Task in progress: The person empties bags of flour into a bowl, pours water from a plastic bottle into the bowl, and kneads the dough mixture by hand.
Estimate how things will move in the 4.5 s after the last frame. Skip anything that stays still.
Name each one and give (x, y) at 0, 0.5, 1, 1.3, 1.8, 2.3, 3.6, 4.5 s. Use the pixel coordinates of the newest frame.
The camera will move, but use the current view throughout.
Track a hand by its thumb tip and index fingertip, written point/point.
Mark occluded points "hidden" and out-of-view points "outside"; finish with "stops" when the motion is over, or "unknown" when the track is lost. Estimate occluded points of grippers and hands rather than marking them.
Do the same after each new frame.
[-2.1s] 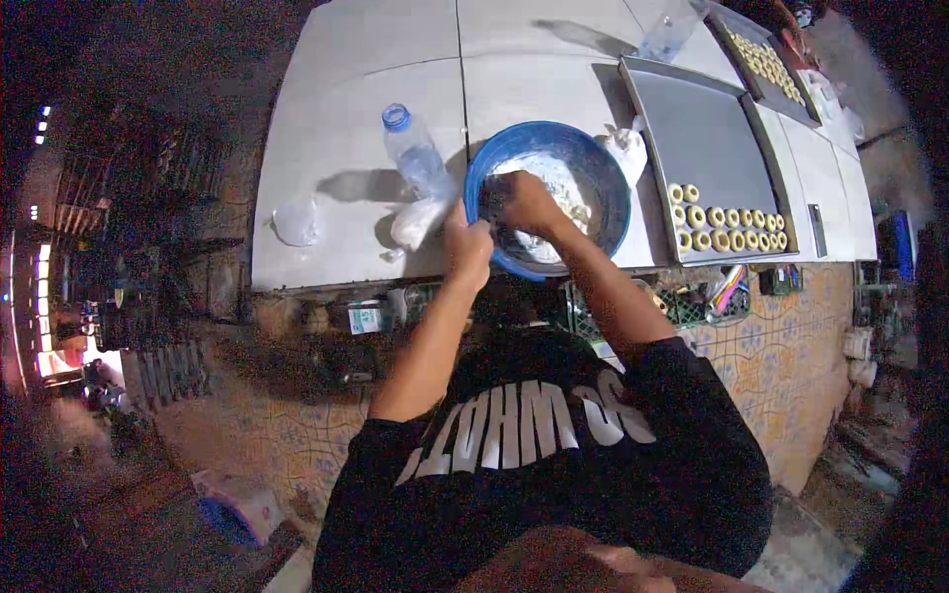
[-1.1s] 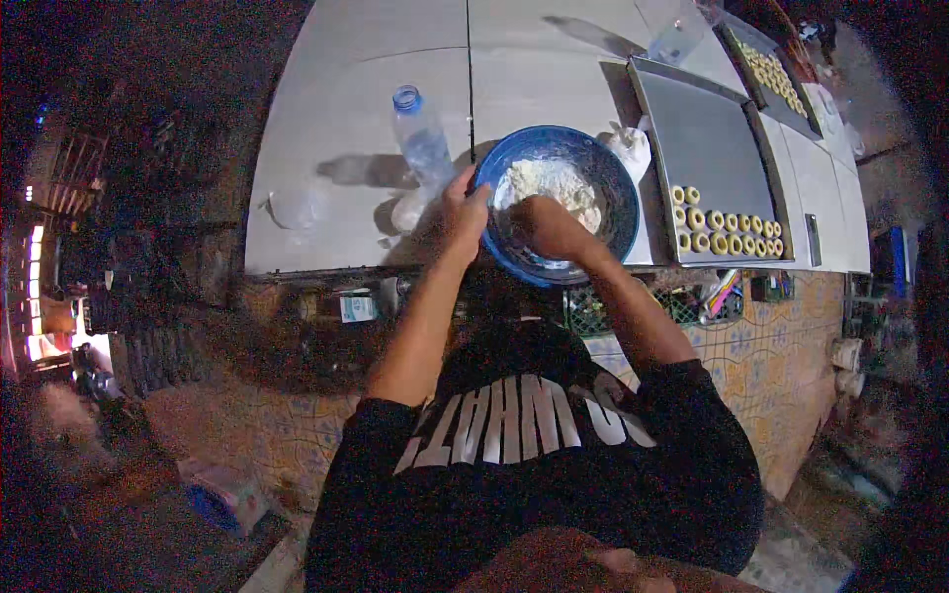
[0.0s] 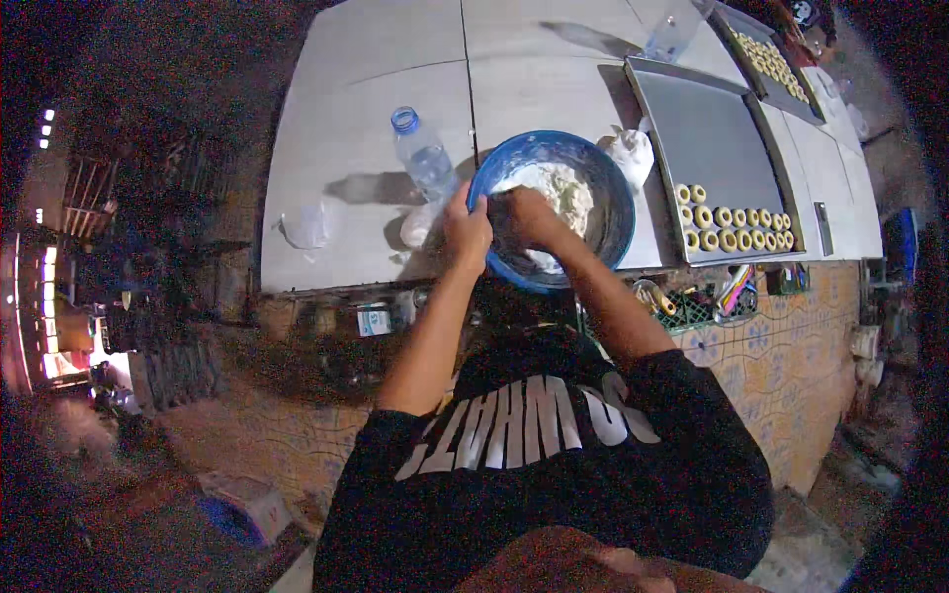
blue mixing bowl: (552, 209) (543, 207) (551, 209) (551, 213) (555, 207) (555, 216) (556, 219) (553, 230)
white flour dough mixture: (552, 202) (534, 201) (548, 209) (539, 208) (552, 202) (545, 201) (547, 201) (541, 219)
right hand: (503, 225)/(499, 213) (529, 276)/(523, 264) (545, 192)/(536, 183) (580, 222)/(563, 205) (528, 194)/(535, 186) (568, 255)/(557, 250) (534, 246)/(528, 238) (546, 244)/(545, 228)

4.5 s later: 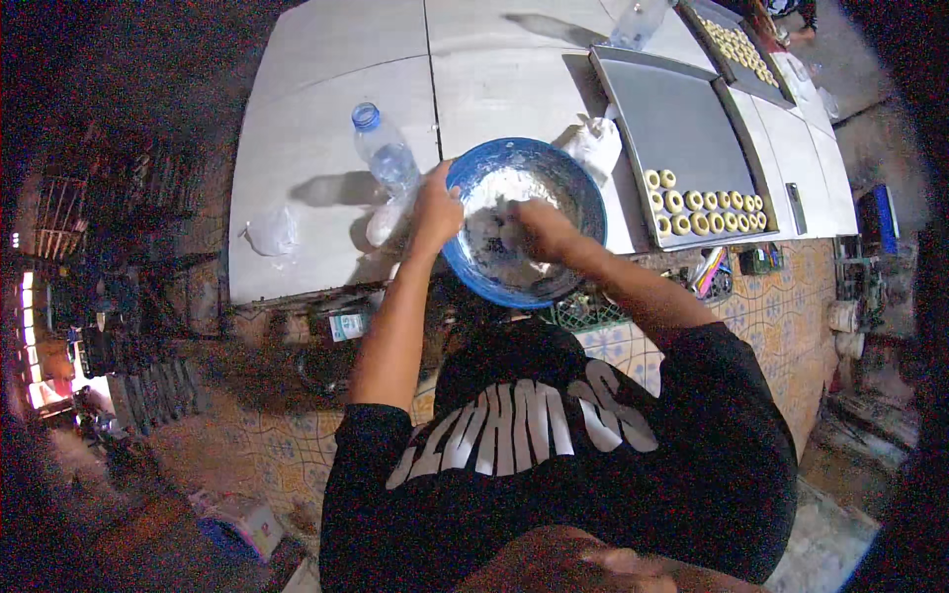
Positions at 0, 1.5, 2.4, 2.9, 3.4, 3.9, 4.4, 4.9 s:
blue mixing bowl: (522, 222) (516, 201) (516, 206) (515, 197) (519, 198) stops
white flour dough mixture: (510, 212) (509, 188) (505, 198) (498, 192) (506, 197) (505, 193) (510, 189) (504, 197)
right hand: (516, 237)/(514, 220) (486, 223)/(474, 199) (508, 253)/(504, 248) (534, 198)/(537, 194) (523, 184)/(524, 175) (513, 231)/(515, 220) (478, 225)/(465, 207) (541, 251)/(533, 237)

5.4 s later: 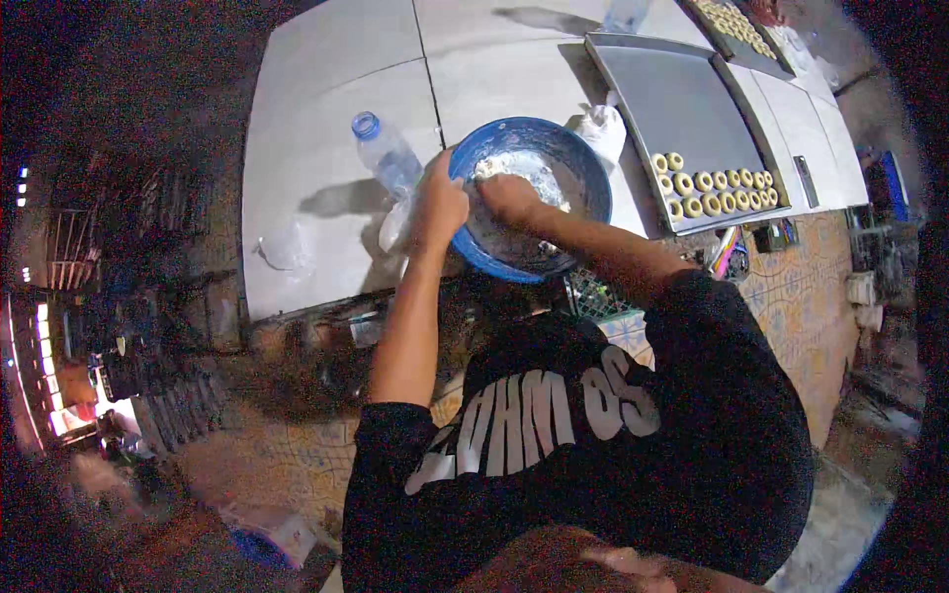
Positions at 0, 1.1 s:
right hand: (490, 202)/(491, 197) (503, 222)/(478, 199)

